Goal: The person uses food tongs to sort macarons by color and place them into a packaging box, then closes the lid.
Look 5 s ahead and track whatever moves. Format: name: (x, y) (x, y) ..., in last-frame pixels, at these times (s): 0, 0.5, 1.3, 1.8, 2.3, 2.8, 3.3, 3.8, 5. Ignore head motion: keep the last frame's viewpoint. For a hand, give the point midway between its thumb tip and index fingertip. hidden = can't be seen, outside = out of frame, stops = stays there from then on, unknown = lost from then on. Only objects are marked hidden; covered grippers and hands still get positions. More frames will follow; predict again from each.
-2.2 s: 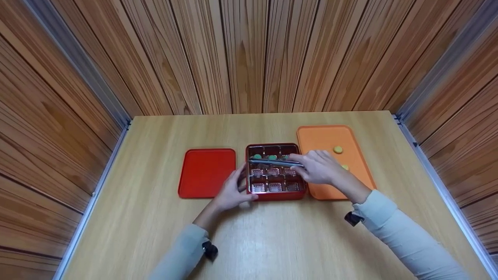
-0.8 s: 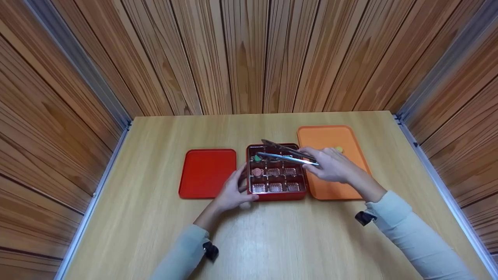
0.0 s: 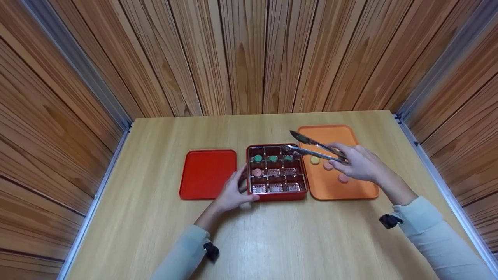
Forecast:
metal food tongs: (318, 150) (334, 151) (351, 162) (351, 162) (351, 164) (352, 164) (352, 158) (342, 153) (310, 158)
right hand: (331, 156) (348, 158) (364, 167) (363, 168) (364, 169) (365, 170) (364, 164) (355, 158) (325, 163)

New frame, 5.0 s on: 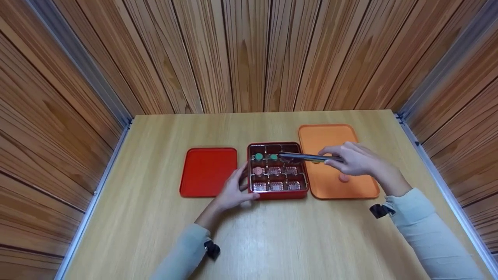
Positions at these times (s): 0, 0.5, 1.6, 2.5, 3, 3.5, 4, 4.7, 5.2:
metal food tongs: (311, 157) (299, 161) (297, 160) (322, 159) (337, 160) (354, 164) (364, 170) stops
right hand: (326, 162) (314, 166) (312, 165) (335, 165) (350, 166) (369, 169) (378, 176) (381, 180) (379, 180)

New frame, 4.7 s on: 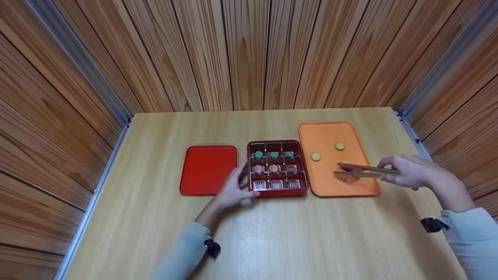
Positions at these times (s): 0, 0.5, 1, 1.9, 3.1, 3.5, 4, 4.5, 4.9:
metal food tongs: (367, 171) (364, 171) (364, 170) (357, 158) (326, 153) (318, 156) (316, 159) (315, 157) (321, 154)
pink macaron: (345, 175) (344, 174) (343, 173) hidden hidden hidden hidden (292, 168) (292, 168)
right hand: (381, 178) (379, 178) (378, 177) (372, 165) (342, 157) (336, 162) (332, 163) (331, 162) (335, 160)

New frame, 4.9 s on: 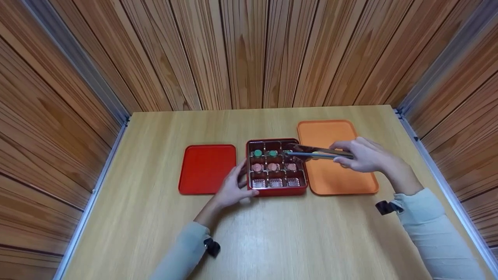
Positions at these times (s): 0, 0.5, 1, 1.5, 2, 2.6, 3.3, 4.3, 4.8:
metal food tongs: (321, 152) (331, 150) (338, 146) (336, 151) (335, 152) (334, 154) (336, 155) (333, 146) (323, 149)
right hand: (334, 159) (345, 155) (352, 154) (350, 157) (348, 160) (348, 162) (349, 162) (348, 154) (337, 157)

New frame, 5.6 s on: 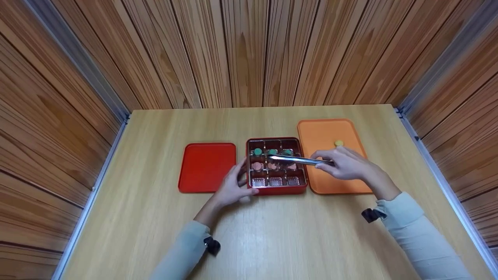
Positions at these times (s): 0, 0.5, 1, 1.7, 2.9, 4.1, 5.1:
metal food tongs: (301, 160) (289, 167) (282, 170) (281, 169) (309, 150) (347, 138) (358, 143)
right hand: (317, 166) (307, 171) (298, 173) (297, 173) (327, 158) (361, 148) (371, 152)

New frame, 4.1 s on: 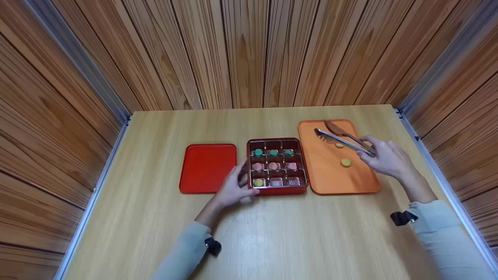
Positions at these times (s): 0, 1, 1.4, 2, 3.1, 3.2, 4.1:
metal food tongs: (347, 138) (358, 143) (358, 144) (359, 143) (342, 142) (340, 141) (317, 153)
yellow macaron: (339, 145) (339, 145) (341, 142) (341, 139) (322, 135) (320, 134) (295, 149)
right hand: (361, 148) (372, 152) (371, 153) (372, 153) (358, 150) (356, 149) (334, 157)

